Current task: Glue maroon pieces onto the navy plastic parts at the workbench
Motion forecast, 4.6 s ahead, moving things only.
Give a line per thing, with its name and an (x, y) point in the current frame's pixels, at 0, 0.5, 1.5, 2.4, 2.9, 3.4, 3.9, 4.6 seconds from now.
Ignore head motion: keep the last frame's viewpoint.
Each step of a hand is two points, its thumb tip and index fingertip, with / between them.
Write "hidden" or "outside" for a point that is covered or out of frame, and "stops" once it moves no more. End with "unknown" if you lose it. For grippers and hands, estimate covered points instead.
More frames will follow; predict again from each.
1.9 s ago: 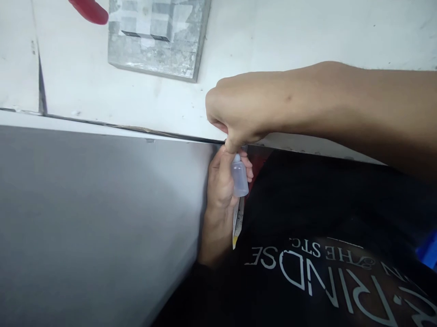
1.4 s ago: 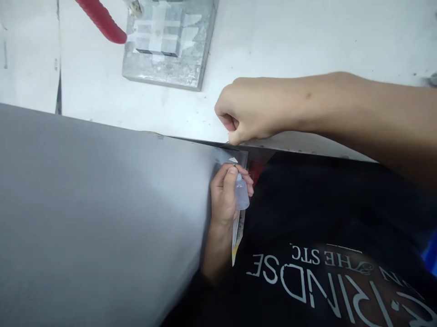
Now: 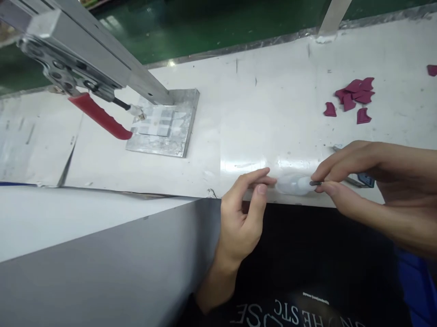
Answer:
translucent glue bottle: (295, 185) (298, 186) (341, 191) (340, 189) hidden hidden hidden hidden
left hand: (262, 184)/(272, 171) (252, 205)/(246, 205) (358, 194)/(372, 188) (358, 185)/(373, 186) (360, 204)/(377, 206) (363, 215)/(370, 229) (378, 226)/(388, 235) (358, 231)/(367, 246)
right hand: (321, 190)/(322, 190) (321, 189)/(328, 193) (362, 189)/(372, 196) (368, 187)/(374, 196) (380, 206)/(385, 205) (383, 213)/(401, 232) (389, 228)/(418, 224) (380, 241)/(402, 247)

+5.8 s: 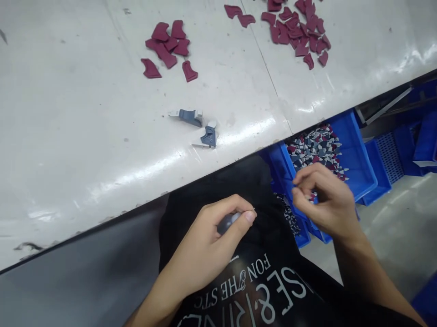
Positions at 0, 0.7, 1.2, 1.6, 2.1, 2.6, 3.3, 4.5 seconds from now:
translucent glue bottle: (229, 222) (238, 221) (239, 229) (240, 257) (238, 244) (236, 223) (239, 228) (251, 260)
small white scrap: hidden (280, 214) (286, 222) (316, 174) (285, 173) (282, 201) (282, 222) (292, 220)
left hand: (254, 209)/(252, 224) (263, 212)/(264, 229) (264, 215)/(265, 242) (260, 222)/(263, 248) (259, 206)/(263, 231) (266, 215)/(267, 235) (267, 219)/(267, 243) (272, 224)/(271, 259)
right hand: (299, 190)/(317, 204) (265, 213)/(283, 218) (263, 214)/(288, 226) (301, 175)/(317, 178) (276, 177)/(286, 179) (261, 214)/(281, 209) (261, 222)/(285, 226) (270, 228)/(293, 228)

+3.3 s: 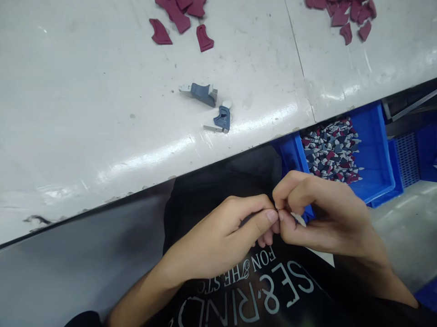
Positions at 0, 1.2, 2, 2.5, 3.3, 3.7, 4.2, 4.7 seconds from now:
translucent glue bottle: (249, 221) (262, 257) (259, 266) (253, 230) (247, 221) (248, 220) hidden hidden
small white scrap: (298, 219) (314, 217) (305, 216) (314, 196) (313, 182) (308, 182) (286, 183) (290, 202)
left hand: (280, 214)/(278, 239) (288, 220)/(285, 257) (292, 220)/(286, 256) (286, 219)/(280, 245) (274, 201)/(275, 226) (273, 200)/(279, 219) (278, 205)/(285, 221) (276, 211)/(271, 237)
right hand: (273, 217)/(303, 224) (285, 224)/(318, 227) (284, 222)/(308, 227) (277, 214)/(319, 204) (268, 196)/(311, 192) (263, 201)/(306, 192) (272, 200)/(283, 192) (277, 212)/(293, 210)

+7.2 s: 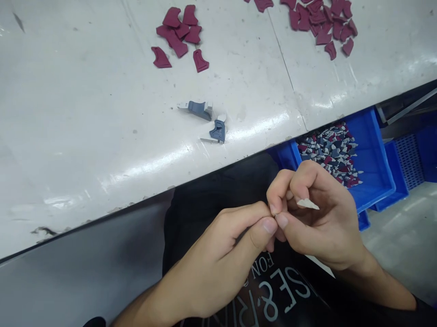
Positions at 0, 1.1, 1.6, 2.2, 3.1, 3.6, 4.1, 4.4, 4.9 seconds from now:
translucent glue bottle: hidden hidden hidden hidden hidden (242, 193) (275, 185) (292, 154) (267, 116)
navy plastic part with white tips: (218, 132) (218, 132) (218, 132) (218, 132) (218, 132) (218, 132) (218, 132) (214, 131) (221, 149)
small white scrap: (307, 204) (305, 196) (301, 192) (299, 192) hidden hidden hidden hidden hidden
left hand: (278, 220)/(271, 253) (257, 202)/(273, 202) (256, 199)/(272, 202) (257, 200)/(268, 214) (267, 212)/(285, 238) (265, 213)/(291, 213) (266, 182)/(286, 178) (227, 153)/(210, 124) (218, 154)/(213, 144)
right hand: (269, 222)/(306, 212) (265, 201)/(305, 204) (262, 196)/(302, 201) (265, 200)/(300, 200) (271, 192)/(279, 198) (278, 172)/(283, 176) (280, 203)/(267, 167) (275, 162)/(288, 142) (254, 110)/(251, 121)

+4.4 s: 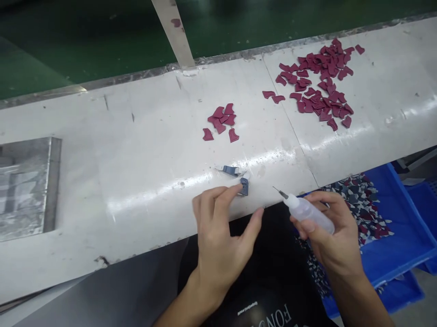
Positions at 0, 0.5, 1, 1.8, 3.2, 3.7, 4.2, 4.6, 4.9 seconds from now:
translucent glue bottle: (309, 213) (287, 185) (282, 189) (290, 191) (282, 183) (283, 187) (300, 183) (307, 184) (305, 185)
navy plastic part with white tips: (243, 187) (245, 196) (246, 196) (245, 196) (245, 195) (246, 193) (249, 187) stops
left hand: (254, 208)/(243, 188) (244, 203)/(241, 195) (252, 199)/(243, 198) (251, 198)/(243, 200) (252, 197)/(241, 199) (254, 196)/(242, 199) (256, 191)/(246, 190) (233, 179)/(238, 164) (220, 195)/(229, 188)
right hand: (294, 219)/(304, 201) (277, 182)/(273, 184) (272, 185)/(271, 187) (277, 185)/(280, 199) (271, 179)/(273, 179) (270, 184)/(270, 184) (293, 178)/(287, 178) (305, 177)/(295, 178) (301, 179)/(293, 179)

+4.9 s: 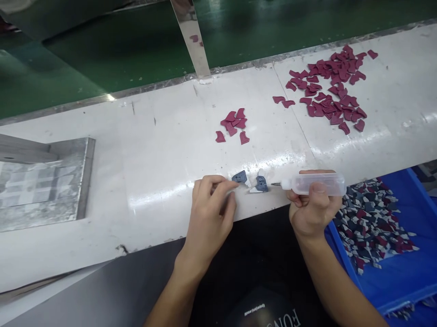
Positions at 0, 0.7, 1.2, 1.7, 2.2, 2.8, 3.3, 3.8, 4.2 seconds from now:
translucent glue bottle: (315, 184) (309, 182) (310, 184) (295, 191) (293, 193) (303, 188) (297, 184) (296, 189) (313, 181)
navy plastic part with white tips: (239, 178) (235, 191) (259, 218) (259, 198) stops
left hand: (230, 193)/(239, 186) (244, 196)/(227, 191) (258, 221)/(255, 219) (260, 204)/(255, 197) (262, 204)/(256, 198) stops
right hand: (311, 178)/(302, 179) (308, 176)/(297, 180) (309, 178)/(295, 183) (284, 187)/(284, 188) (282, 188)/(281, 190) (293, 180)/(295, 192) (287, 176)/(291, 187) (286, 181)/(287, 192) (299, 178)/(300, 176)

